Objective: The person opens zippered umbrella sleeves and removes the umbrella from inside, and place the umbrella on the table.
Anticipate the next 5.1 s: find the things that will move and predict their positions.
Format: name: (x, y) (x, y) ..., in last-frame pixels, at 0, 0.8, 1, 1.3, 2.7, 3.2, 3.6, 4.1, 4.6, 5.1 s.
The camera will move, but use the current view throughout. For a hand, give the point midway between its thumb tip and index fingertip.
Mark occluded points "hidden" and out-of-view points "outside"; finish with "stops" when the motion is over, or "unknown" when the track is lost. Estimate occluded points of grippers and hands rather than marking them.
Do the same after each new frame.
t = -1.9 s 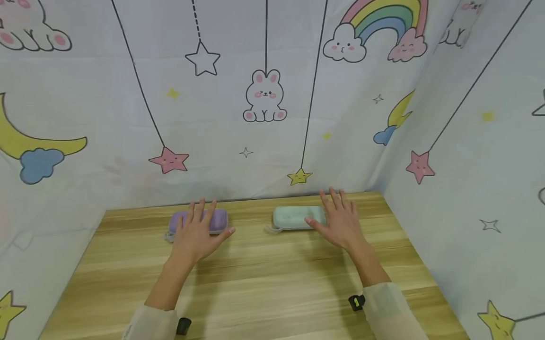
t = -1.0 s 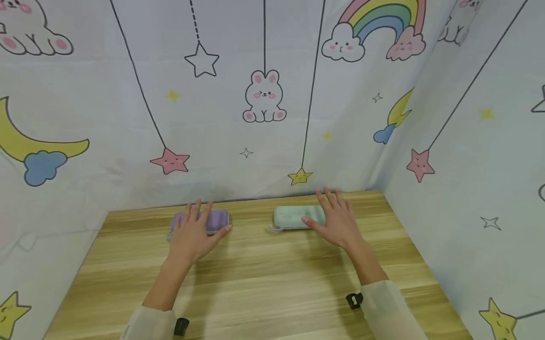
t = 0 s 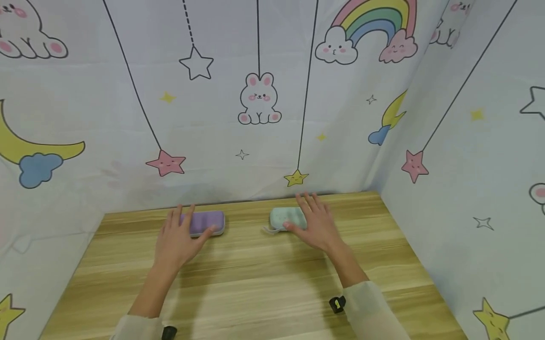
purple zippered umbrella case: (196, 224) (196, 224) (196, 224) (196, 224) (196, 224) (196, 222) (196, 225) (199, 231) (206, 235) (204, 237)
left hand: (200, 216) (184, 217) (180, 217) (173, 218) (172, 222) (173, 221) (175, 223) (179, 225) (190, 226) (179, 234)
right hand: (287, 209) (267, 213) (262, 213) (251, 214) (219, 224) (214, 227) (216, 227) (224, 231) (229, 239) (225, 232)

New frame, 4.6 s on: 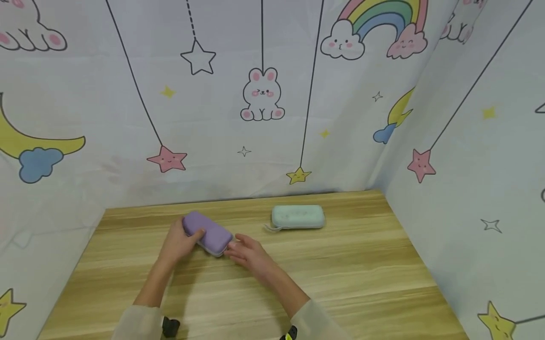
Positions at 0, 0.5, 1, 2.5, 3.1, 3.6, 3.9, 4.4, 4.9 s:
purple zippered umbrella case: (207, 232) (205, 234) (207, 233) (215, 251) (215, 250) (215, 250) (214, 250) (216, 248) (218, 245)
left hand: (191, 222) (180, 230) (196, 231) (208, 242) (209, 242) (208, 241) (210, 241) (211, 237) (214, 233)
right hand: (230, 237) (227, 230) (220, 236) (221, 256) (222, 256) (227, 243) (227, 232) (227, 228) (230, 218)

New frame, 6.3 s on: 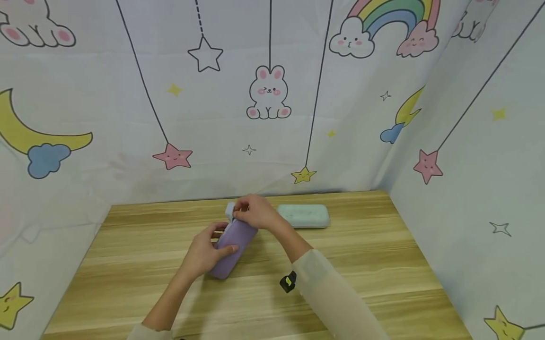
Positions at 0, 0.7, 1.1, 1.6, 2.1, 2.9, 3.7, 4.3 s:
right hand: (230, 213) (236, 212) (238, 212) (241, 212) (240, 213) (242, 214) (246, 214) (251, 217)

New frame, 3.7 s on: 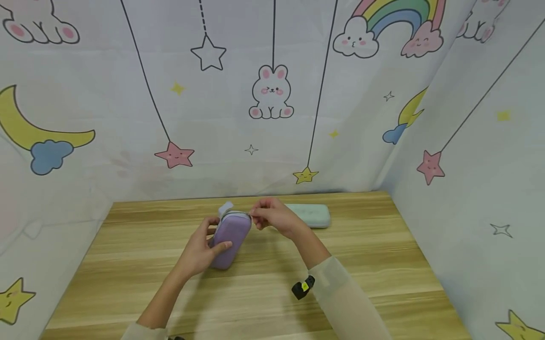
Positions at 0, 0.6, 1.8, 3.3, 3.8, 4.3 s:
right hand: (247, 214) (251, 217) (247, 216) (234, 214) stops

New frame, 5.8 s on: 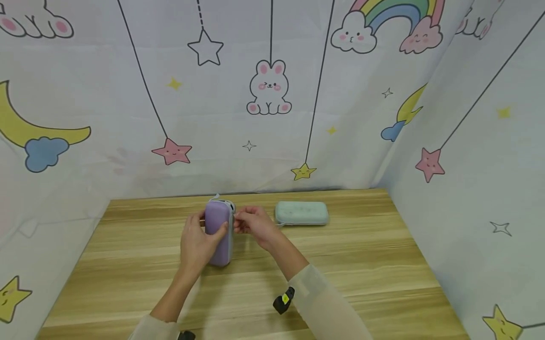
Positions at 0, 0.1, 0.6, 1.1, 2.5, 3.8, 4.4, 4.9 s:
purple zippered umbrella case: (219, 232) (219, 232) (221, 236) (221, 240) (221, 244) stops
left hand: (213, 217) (214, 216) (216, 218) (218, 222) (220, 226) stops
right hand: (231, 216) (231, 215) (232, 218) (235, 219) (238, 227) (239, 230) stops

